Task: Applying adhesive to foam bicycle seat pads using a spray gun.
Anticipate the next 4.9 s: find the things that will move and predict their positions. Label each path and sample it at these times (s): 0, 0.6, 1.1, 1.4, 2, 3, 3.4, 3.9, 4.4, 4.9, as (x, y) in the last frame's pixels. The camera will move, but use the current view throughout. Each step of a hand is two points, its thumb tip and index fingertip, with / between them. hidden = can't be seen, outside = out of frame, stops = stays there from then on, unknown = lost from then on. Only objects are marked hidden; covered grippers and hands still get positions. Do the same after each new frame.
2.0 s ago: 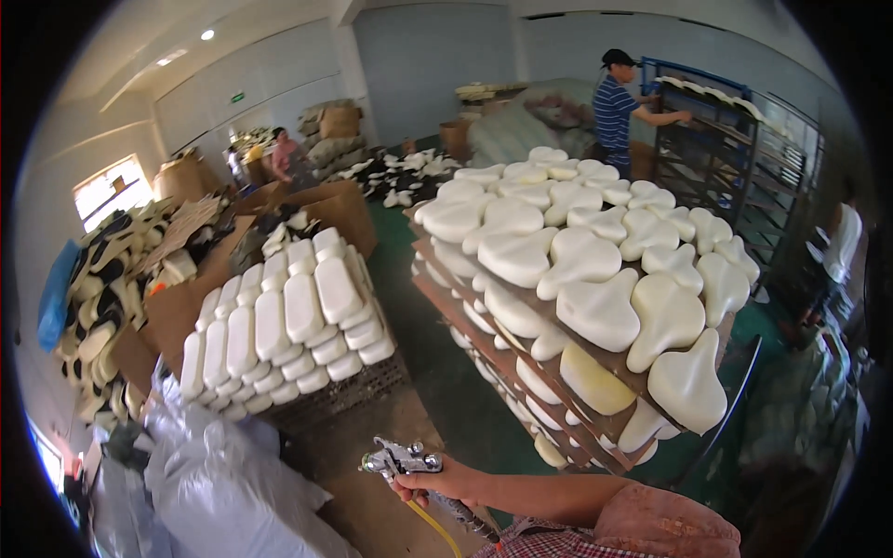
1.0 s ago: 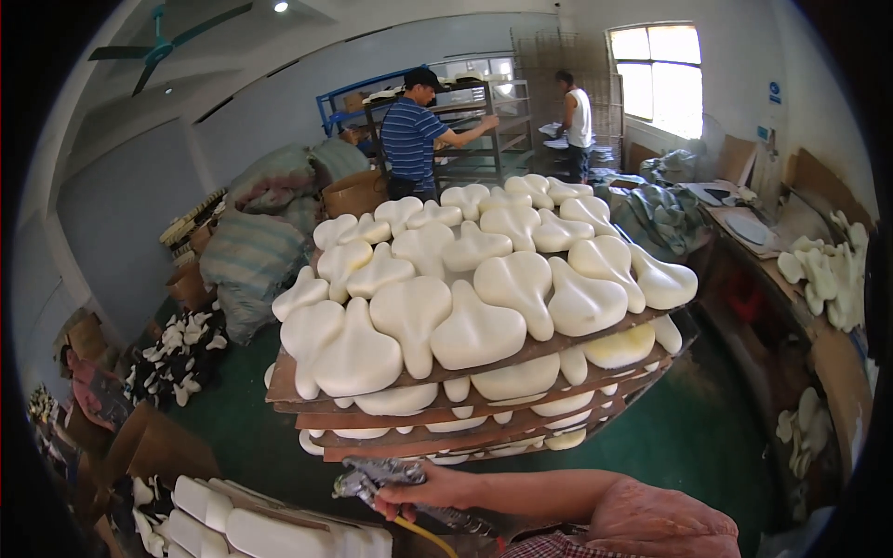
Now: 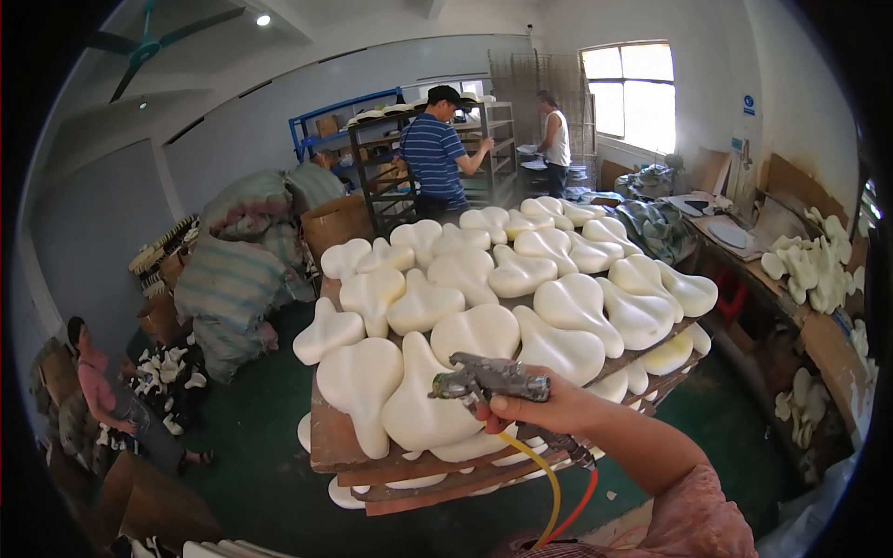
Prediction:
metal spray gun with hoses: (491, 379) (438, 471) (379, 452) (345, 425) (300, 346) (326, 442) (347, 526) (436, 359) (481, 266) (551, 276)
left hand: outside outside outside outside outside outside outside outside (475, 535)/(476, 536) (508, 553)/(507, 553)
right hand: (493, 401)/(474, 388) (425, 514)/(431, 481) (368, 489)/(389, 470) (334, 455)/(358, 451) (286, 373)/(317, 368) (321, 483)/(358, 478) outside/(374, 549) (429, 395)/(451, 390) (476, 283)/(486, 283) (547, 301)/(552, 301)

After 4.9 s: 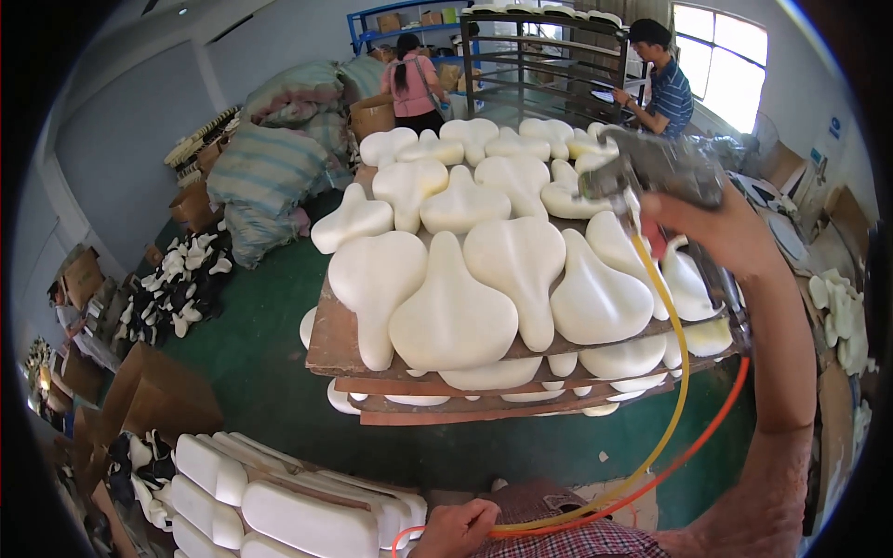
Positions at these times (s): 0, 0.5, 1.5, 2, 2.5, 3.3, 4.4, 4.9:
metal spray gun with hoses: (656, 167) (783, 279) (812, 218) (773, 159) (813, 178) (870, 307) (845, 235) hidden
left hand: (494, 512)/(493, 508) outside (648, 518)/(638, 517) (694, 457)/(684, 460) (713, 492)/(702, 493) (728, 532)/(718, 533) (780, 421)/(771, 425) (786, 460)/(775, 464)
right hand: (646, 199)/(648, 204) (760, 346)/(749, 333) (813, 240)/(803, 238) (773, 179)/(768, 181) (810, 200)/(805, 210) (868, 337)/(858, 324) (848, 252)/(841, 249) unknown

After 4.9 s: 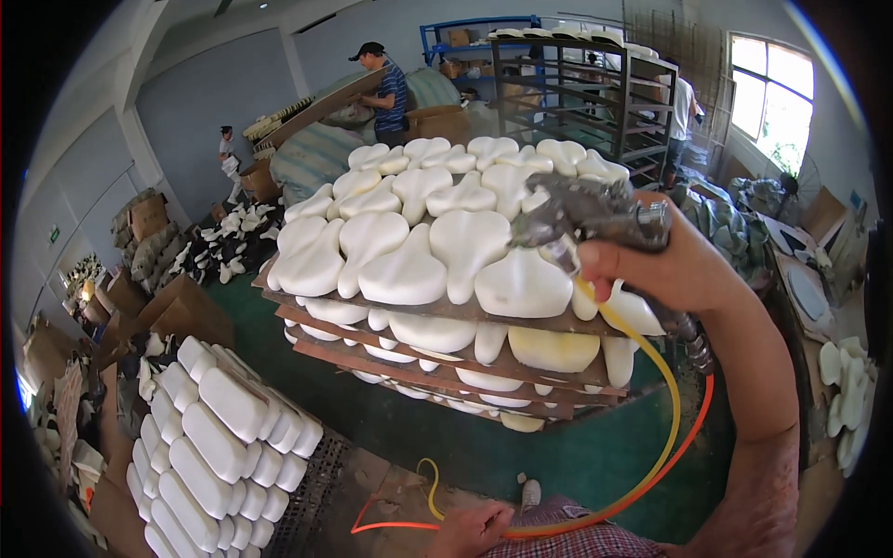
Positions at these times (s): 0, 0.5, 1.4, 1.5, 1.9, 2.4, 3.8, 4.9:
metal spray gun with hoses: (593, 215) (681, 234) (712, 166) (715, 188) (771, 248) (775, 190) (777, 184) (821, 235)
left hand: (505, 518)/(499, 514) (585, 453)/(574, 455) (658, 410)/(649, 419) (662, 422)/(653, 429) (699, 463)/(692, 465) (747, 415)/(738, 420) (752, 398)/(743, 406) (753, 434)/(742, 441)
right hand: (587, 267)/(586, 258) (689, 257)/(659, 223) (707, 180)/(707, 188) (717, 195)/(716, 204) (775, 266)/(769, 266) (779, 207)/(766, 199) (776, 197)/(771, 197) (822, 249)/(816, 244)

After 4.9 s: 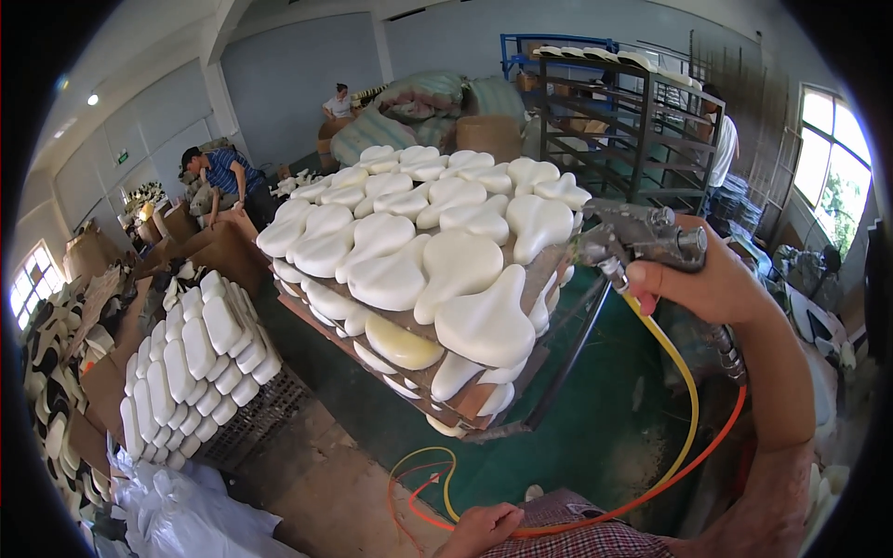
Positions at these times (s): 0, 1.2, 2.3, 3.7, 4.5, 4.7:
metal spray gun with hoses: (642, 237) (718, 194) (693, 301) (692, 141) (692, 160) (695, 156)
left hand: (519, 514)/(513, 514) (607, 465)/(596, 469) (592, 499)/(586, 500) (688, 282)/(686, 287) (636, 201)/(633, 199) (618, 178)/(614, 171)
right hand: (629, 263)/(631, 256) (709, 212)/(709, 215) (692, 336)/(673, 302) (695, 146)/(693, 153) (693, 163)/(687, 165) (698, 159)/(691, 160)

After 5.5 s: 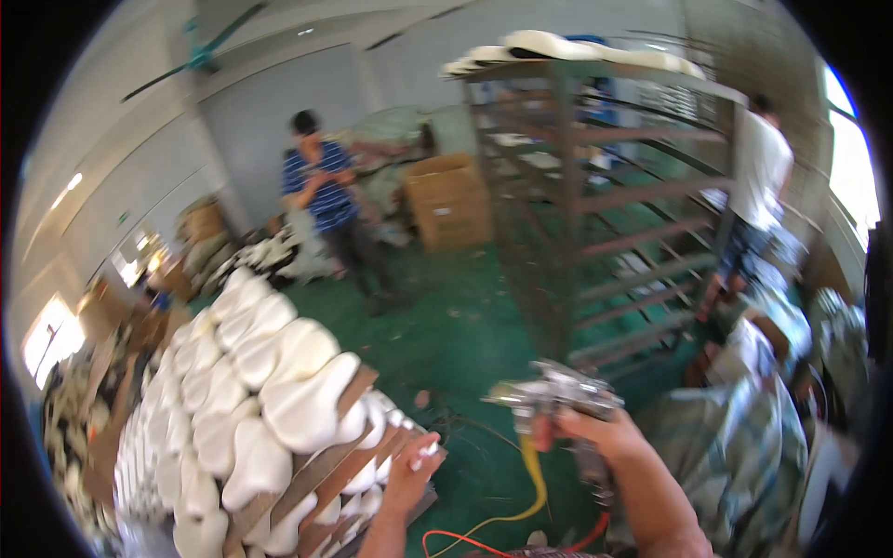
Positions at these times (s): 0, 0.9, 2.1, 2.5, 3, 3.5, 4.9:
metal spray gun with hoses: (561, 393) outside outside outside outside outside outside
left hand: (432, 464)/(431, 448) outside outside outside outside outside outside
right hand: (559, 420)/(535, 391) outside unknown

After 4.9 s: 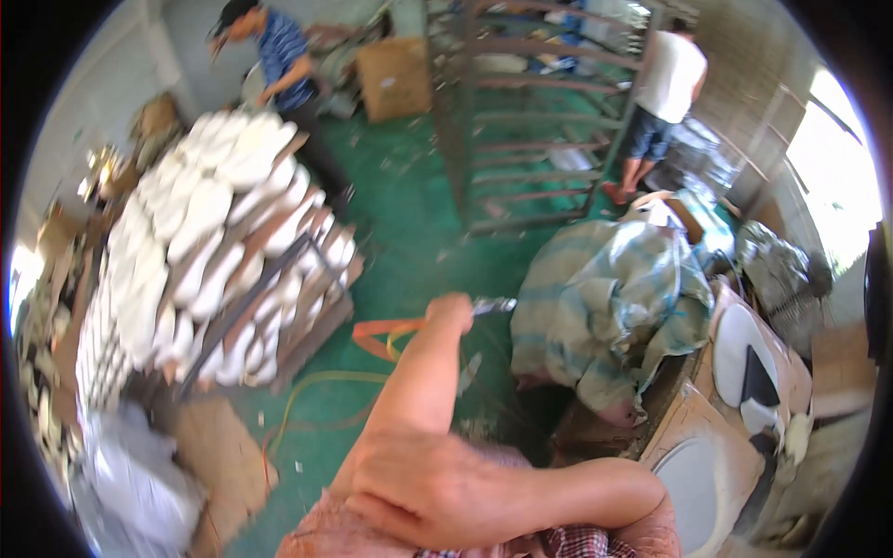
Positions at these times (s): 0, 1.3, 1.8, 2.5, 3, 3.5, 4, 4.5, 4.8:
metal spray gun with hoses: (486, 306) (492, 340) (518, 370) (516, 389) (513, 393) (516, 392) (515, 384) (521, 340) (531, 314)
left hand: (461, 320)/(460, 315) (468, 340)/(468, 337) (491, 366)/(491, 363) (488, 390)/(488, 386) (488, 389)/(488, 385) (489, 392)/(490, 385) (487, 386)/(488, 381) (498, 355)/(494, 354) (505, 344)/(500, 348)
right hand: (365, 494)/(380, 482) (465, 477)/(427, 476) (430, 483)/(413, 492) (460, 478)/(453, 497) (472, 471)/(461, 487) (480, 479)/(467, 489) (475, 453)/(451, 421) (521, 397)/(521, 373) (560, 386)/(561, 376)

